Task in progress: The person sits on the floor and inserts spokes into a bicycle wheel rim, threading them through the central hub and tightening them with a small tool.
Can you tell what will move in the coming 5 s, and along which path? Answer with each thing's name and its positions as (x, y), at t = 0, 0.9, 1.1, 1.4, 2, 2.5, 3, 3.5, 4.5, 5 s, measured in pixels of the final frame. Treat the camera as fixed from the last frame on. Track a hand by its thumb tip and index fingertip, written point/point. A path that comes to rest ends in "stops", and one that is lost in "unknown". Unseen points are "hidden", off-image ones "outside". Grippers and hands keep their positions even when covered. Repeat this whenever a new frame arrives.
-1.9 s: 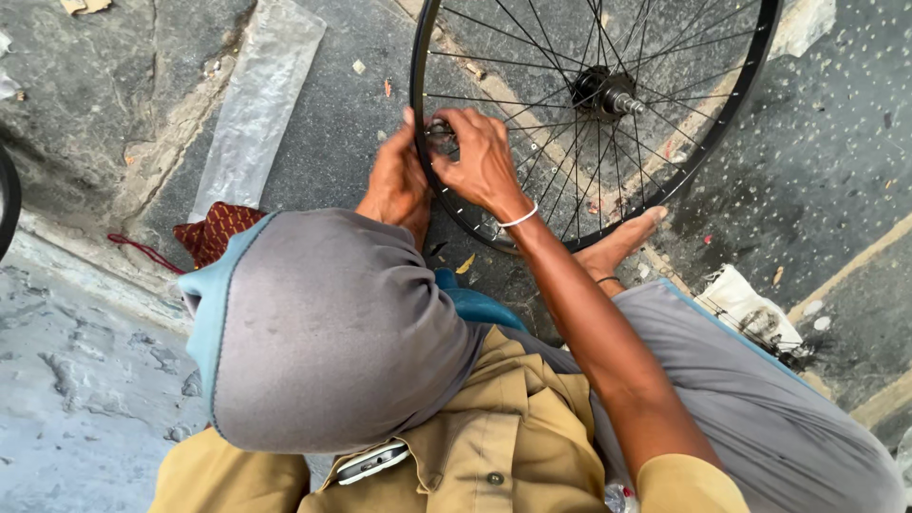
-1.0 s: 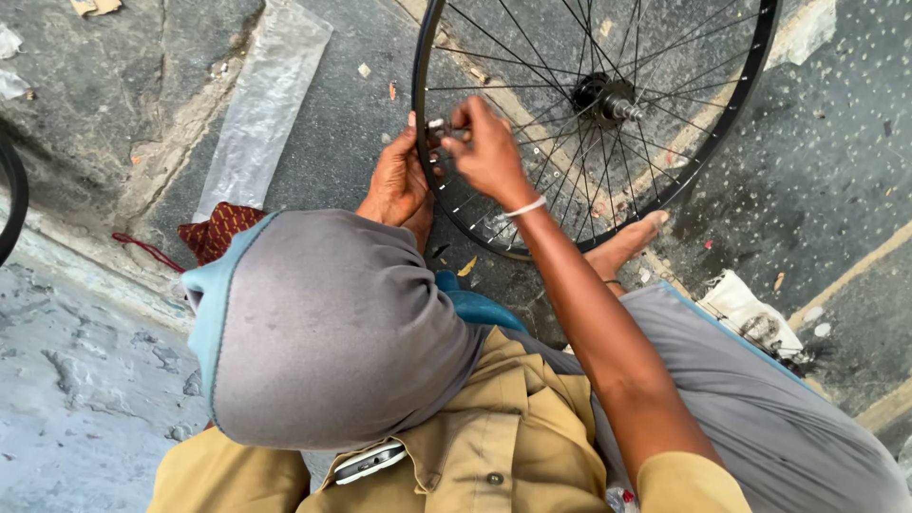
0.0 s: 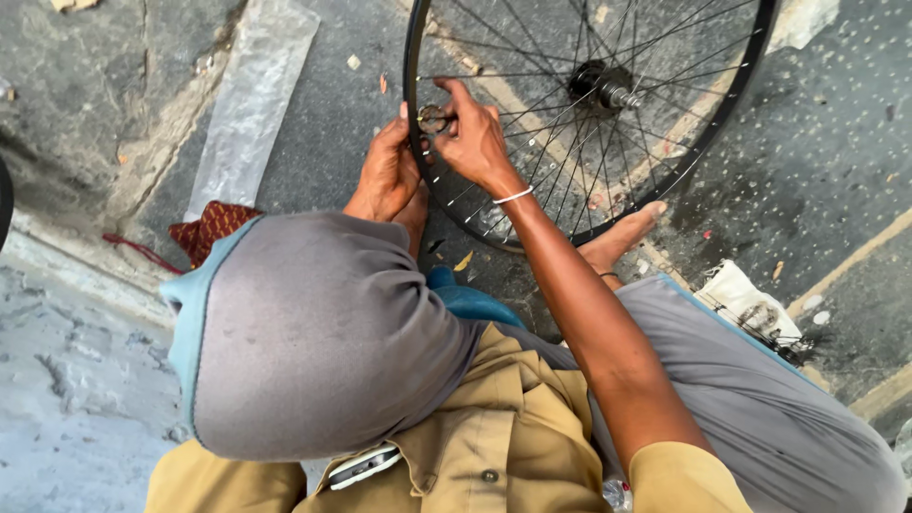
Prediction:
small round metal spoke wrench: (432, 118) (469, 84) (432, 99) (429, 101) (434, 101) (436, 97) (432, 98) (457, 95) (431, 94) (432, 90)
left hand: (406, 118)/(418, 117) (398, 86)/(410, 99) (400, 92)/(418, 101) (397, 91)/(417, 102) (400, 90)/(424, 100) (403, 92)/(426, 96) (401, 95)/(424, 107) (401, 48)/(408, 68) (406, 85)/(422, 85) (404, 83)/(420, 83)
right hand: (442, 135)/(439, 83) (466, 94)/(475, 70) (436, 120)/(435, 85) (441, 112)/(447, 93) (439, 114)/(446, 99) (434, 126)/(441, 84) (441, 120)/(451, 95) (449, 103)/(459, 91) (457, 106)/(444, 70) (435, 112)/(444, 67)

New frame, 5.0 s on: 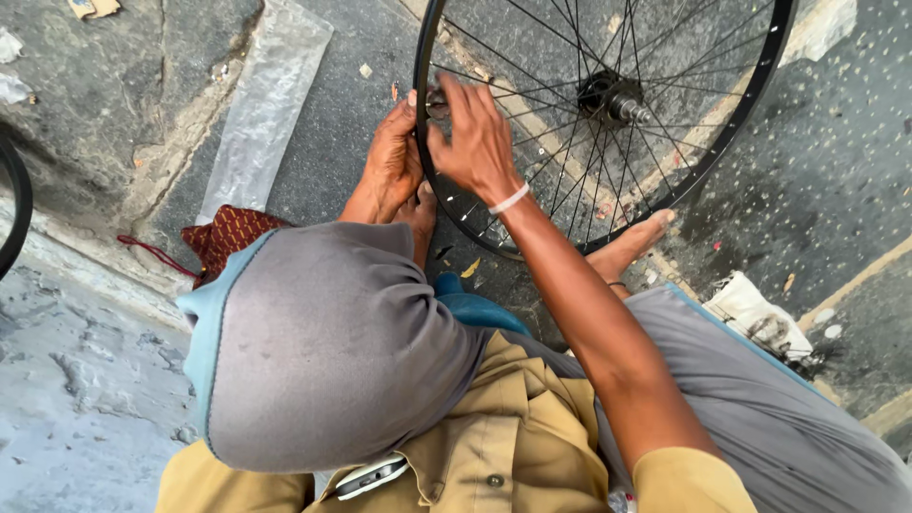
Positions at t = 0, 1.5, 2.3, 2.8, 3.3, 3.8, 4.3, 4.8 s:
black spoked bicycle wheel: (603, 95) (587, 87) (595, 90) (584, 83) (589, 83) (594, 82) (594, 86) (596, 90)
small round metal spoke wrench: (437, 103) (431, 136) (437, 136) (431, 135) (431, 120) stops
left hand: (410, 95)/(426, 95) (407, 132)/(424, 133) (410, 129)/(425, 129) (382, 109)/(406, 112) (398, 111)/(414, 117) stops
right hand: (441, 124)/(450, 80) (447, 145)/(446, 115) (436, 149)/(433, 124) (425, 142)/(436, 125) (435, 135)/(441, 101) (429, 131)/(428, 99) (455, 124)/(455, 72) (437, 135)/(435, 102)

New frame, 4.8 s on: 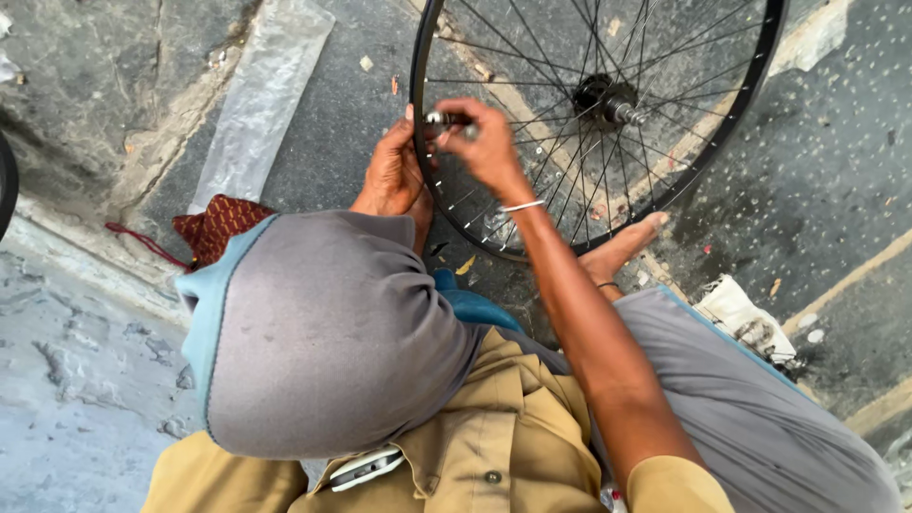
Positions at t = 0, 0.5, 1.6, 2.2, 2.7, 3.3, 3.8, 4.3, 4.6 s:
black spoked bicycle wheel: (598, 98) (596, 99) (606, 98) (608, 89) (599, 88) (597, 79) (598, 81) stops
small round metal spoke wrench: (436, 123) (433, 126) (441, 121) (453, 101) (493, 73) (430, 65) stops
left hand: (406, 113)/(420, 115) (409, 118)/(420, 113) (416, 107)/(433, 111) (396, 235)/(404, 244) (395, 58)/(403, 71) (401, 53)/(418, 71) (406, 47)/(431, 64) (403, 52)/(422, 67) (405, 40)/(426, 57)
right hand: (438, 139)/(437, 105) (436, 141)/(432, 109) (455, 127)/(453, 111) (450, 102)/(462, 96) (493, 74)/(500, 55) (438, 74)/(437, 59) (436, 90)/(450, 40) (440, 84)/(447, 65) (428, 92)/(437, 63)

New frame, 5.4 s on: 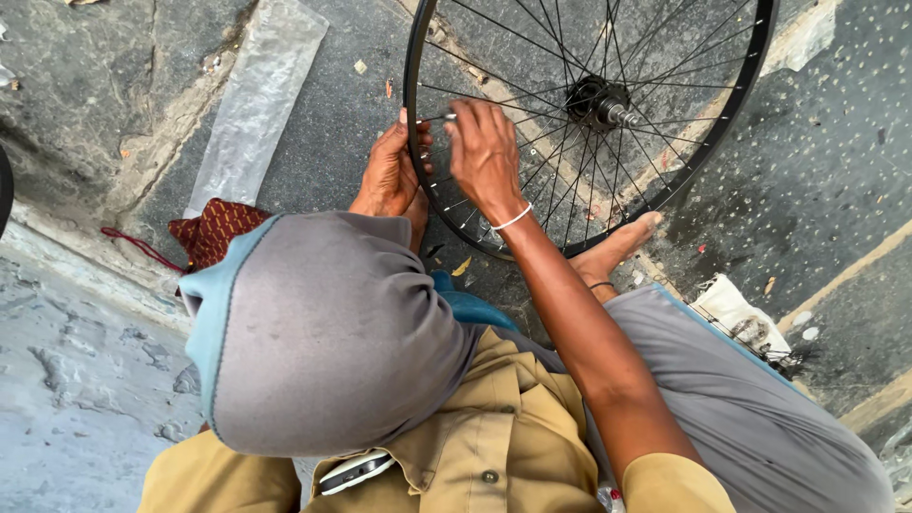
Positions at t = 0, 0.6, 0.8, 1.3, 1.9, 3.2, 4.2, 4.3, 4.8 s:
small round metal spoke wrench: (450, 117) (432, 119) (430, 118) (432, 118) (483, 120) (432, 144) (428, 126) stops
left hand: (403, 121)/(420, 127) (401, 117)/(422, 123) (401, 116)/(423, 120) (402, 116)/(417, 116) (399, 102)/(411, 119) (405, 128)/(422, 130) (401, 126)/(417, 128) stops
right hand: (451, 122)/(454, 97) (445, 147)/(435, 97) (445, 145)/(433, 100) (440, 140)/(433, 95) (472, 127)/(488, 112) (428, 148)/(429, 117) (434, 136)/(439, 124) (434, 139)/(447, 129) (426, 138)/(430, 105)

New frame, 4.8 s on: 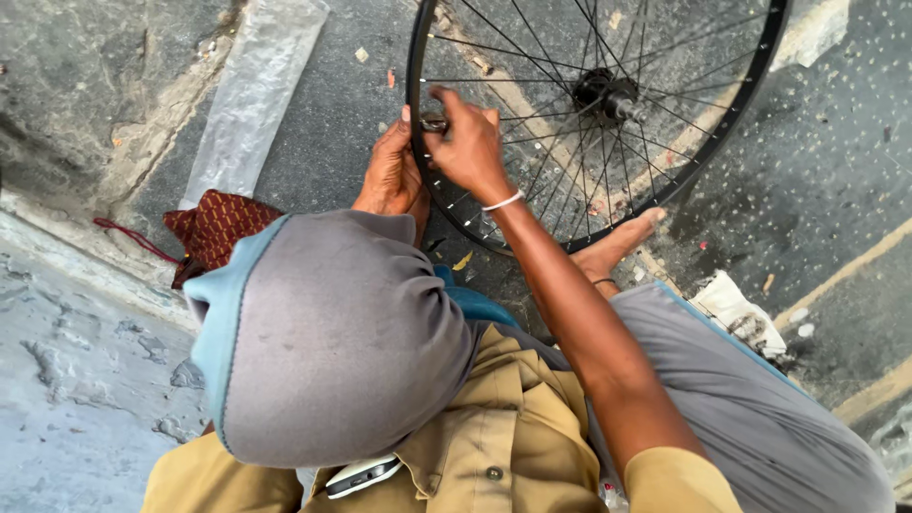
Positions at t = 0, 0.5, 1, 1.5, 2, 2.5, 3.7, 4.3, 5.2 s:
small round metal spoke wrench: (433, 124) (437, 117) (433, 115) (436, 115) (443, 106) (456, 112) (434, 115) stops
left hand: (405, 112)/(425, 114) (411, 113)/(428, 116) (410, 113)/(426, 111) (410, 109)/(425, 111) (406, 59)/(415, 78) (400, 164)/(417, 173) (404, 107)/(422, 110) stops
right hand: (430, 131)/(435, 96) (443, 116)/(446, 105) (442, 125)/(446, 98) (436, 134)/(447, 110) (439, 121)/(451, 109) (469, 121)/(457, 104) (431, 141)/(434, 106) (446, 125)/(445, 95) (431, 131)/(438, 111)

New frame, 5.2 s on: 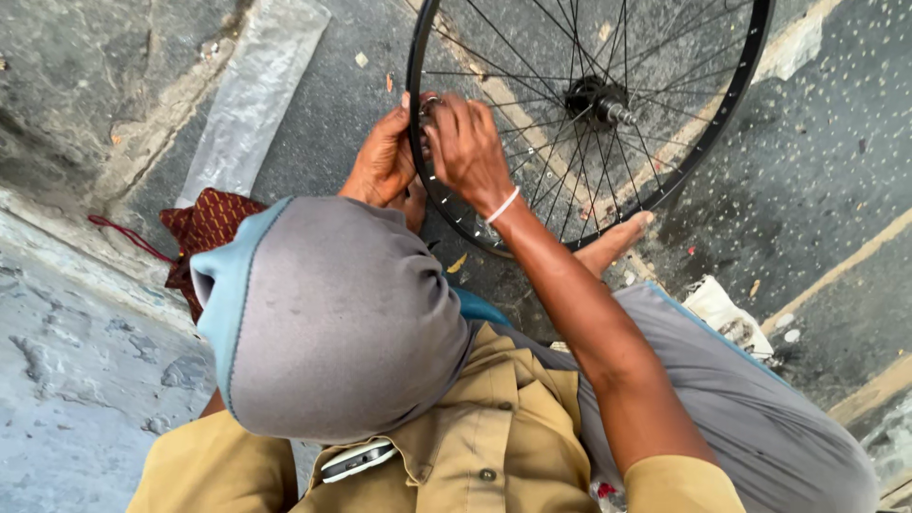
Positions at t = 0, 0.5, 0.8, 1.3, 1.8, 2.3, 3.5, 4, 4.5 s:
small round metal spoke wrench: (430, 107) (429, 110) (426, 108) (452, 90) (433, 86) (432, 98) (433, 100) (436, 99) (481, 115)
left hand: (408, 111)/(424, 107) (407, 103)/(424, 103) (407, 104)/(423, 103) (404, 73)/(414, 92) (405, 87)/(423, 91) (406, 92)/(424, 89) (413, 91)/(430, 100) (394, 59)/(423, 81) (404, 104)/(418, 111)
right hand: (431, 129)/(438, 108) (447, 122)/(438, 96) (431, 128)/(433, 109) (447, 107)/(459, 93) (435, 106)/(437, 73) (441, 119)/(444, 100) (447, 106)/(446, 77) (440, 108)/(445, 87) (478, 128)/(490, 105)

